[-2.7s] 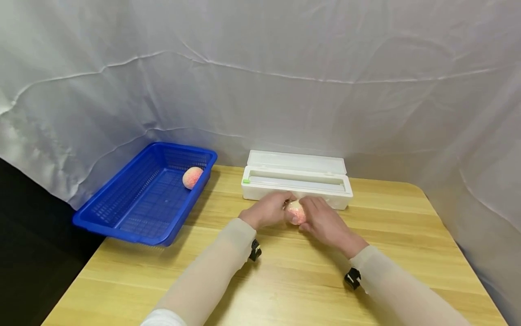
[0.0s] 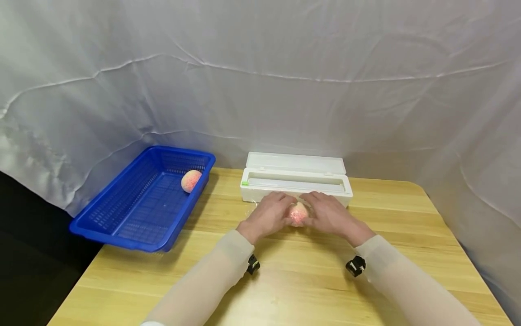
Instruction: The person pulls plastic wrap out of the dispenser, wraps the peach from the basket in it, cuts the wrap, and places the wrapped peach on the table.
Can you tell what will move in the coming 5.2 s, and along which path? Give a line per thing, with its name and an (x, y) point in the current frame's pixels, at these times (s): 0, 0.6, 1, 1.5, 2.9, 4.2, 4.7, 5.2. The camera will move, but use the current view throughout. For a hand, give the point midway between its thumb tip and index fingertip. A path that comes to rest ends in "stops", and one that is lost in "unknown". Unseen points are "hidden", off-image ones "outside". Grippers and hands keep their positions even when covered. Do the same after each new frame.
clear plastic wrap sheet: (298, 212) (289, 215) (275, 205) stops
green slide cutter: (245, 183) (245, 183) (245, 183) (245, 183) (246, 184) (253, 185) (260, 185) (263, 185)
left hand: (296, 211) (288, 203) (253, 185) stops
right hand: (301, 209) (298, 206) (286, 193) (264, 184) (248, 184) (255, 185) (260, 186) (263, 186)

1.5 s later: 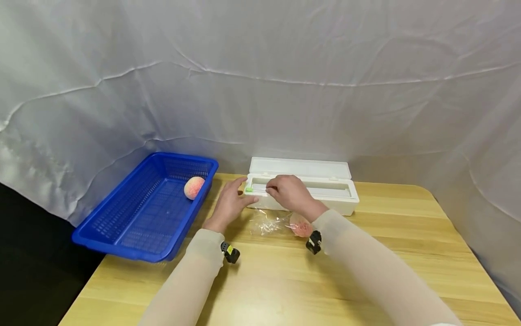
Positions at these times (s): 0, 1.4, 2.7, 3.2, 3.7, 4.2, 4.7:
green slide cutter: (249, 189) (250, 189) (257, 191) (264, 191) (267, 191) (270, 191) (273, 191)
right hand: (268, 190) (252, 190) (259, 190) (264, 191) (268, 192) (270, 192) (272, 192)

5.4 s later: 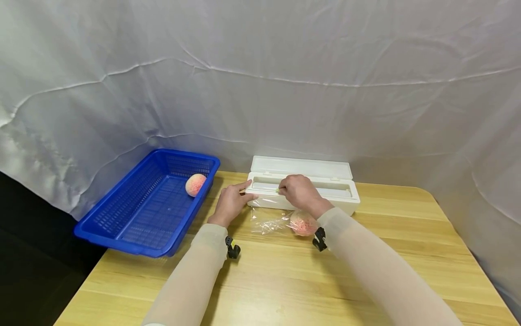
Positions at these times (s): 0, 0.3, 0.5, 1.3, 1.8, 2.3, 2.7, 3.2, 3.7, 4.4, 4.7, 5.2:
green slide cutter: (280, 191) (284, 191) (285, 191) (295, 192) (299, 193) (302, 193) (307, 193) (318, 194) (326, 195) (331, 195) (332, 196) (342, 196)
right hand: (280, 192) (283, 192) (285, 192) (294, 193) (298, 193) (302, 194) (306, 194) (318, 195) (325, 196) (330, 196) (332, 197) (342, 198)

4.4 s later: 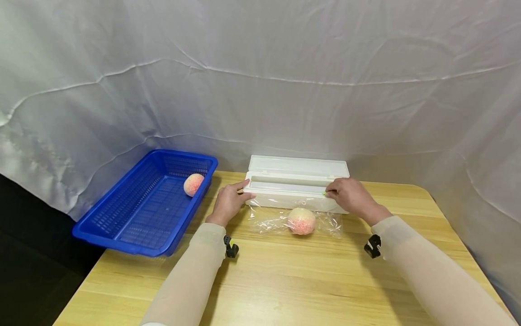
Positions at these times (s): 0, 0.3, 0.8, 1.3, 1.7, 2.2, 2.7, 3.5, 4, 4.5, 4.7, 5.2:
pink and yellow peach: (302, 221) (302, 221) (302, 221) (302, 221) (302, 221) (302, 221) (299, 220) (298, 230) (301, 238) (300, 235) (298, 233) (299, 230)
clear plastic wrap sheet: (295, 218) (295, 218) (295, 218) (295, 218) (295, 218) (295, 218) (292, 222) (297, 228) (300, 240) (300, 238) (298, 235) (292, 228)
green slide cutter: (327, 194) (329, 194) (338, 195) (348, 195) stops
right hand: (327, 195) (329, 195) (339, 196) (349, 197) (353, 197) (350, 191) (305, 224) (299, 230) (300, 240) (298, 225) stops

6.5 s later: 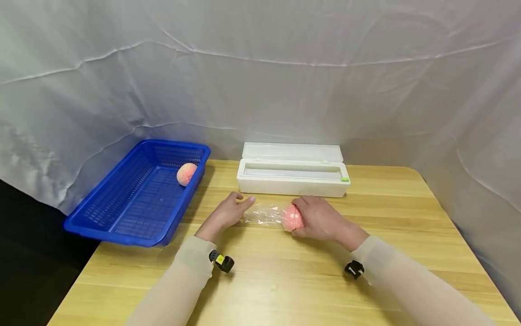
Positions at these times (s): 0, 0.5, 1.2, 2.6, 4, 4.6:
pink and yellow peach: (293, 217) (295, 213) (285, 226) (279, 230) (282, 237) (278, 216)
clear plastic wrap sheet: (287, 216) (288, 213) (281, 231) (281, 229) (282, 239) (277, 220)
left hand: (250, 197) (256, 203) (292, 218) (281, 229) (285, 236) (281, 215)
right hand: (294, 217) (296, 214) (290, 223) (316, 202) (299, 218) (310, 198)

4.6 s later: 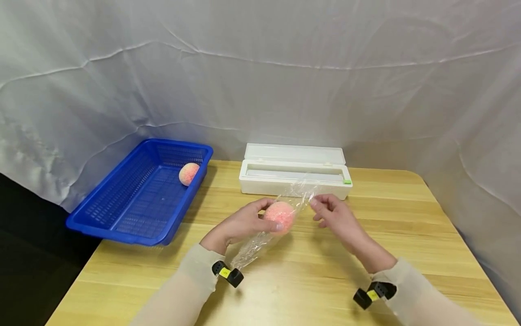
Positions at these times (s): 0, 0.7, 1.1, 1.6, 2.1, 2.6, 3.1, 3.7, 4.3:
pink and yellow peach: (280, 217) (289, 222) (297, 224) (300, 226) (302, 231) (303, 243) (308, 248) (312, 247) (302, 227)
clear plastic wrap sheet: (278, 221) (290, 222) (297, 226) (299, 229) (302, 233) (305, 240) (308, 246) (313, 247) (303, 218)
left hand: (283, 216) (294, 217) (300, 220) (305, 223) (303, 230) (304, 241) (307, 246) (306, 242) (303, 223)
right hand: (312, 200) (300, 208) (307, 200) (303, 202) (306, 203) (315, 208) (305, 219) (304, 222) (306, 210)

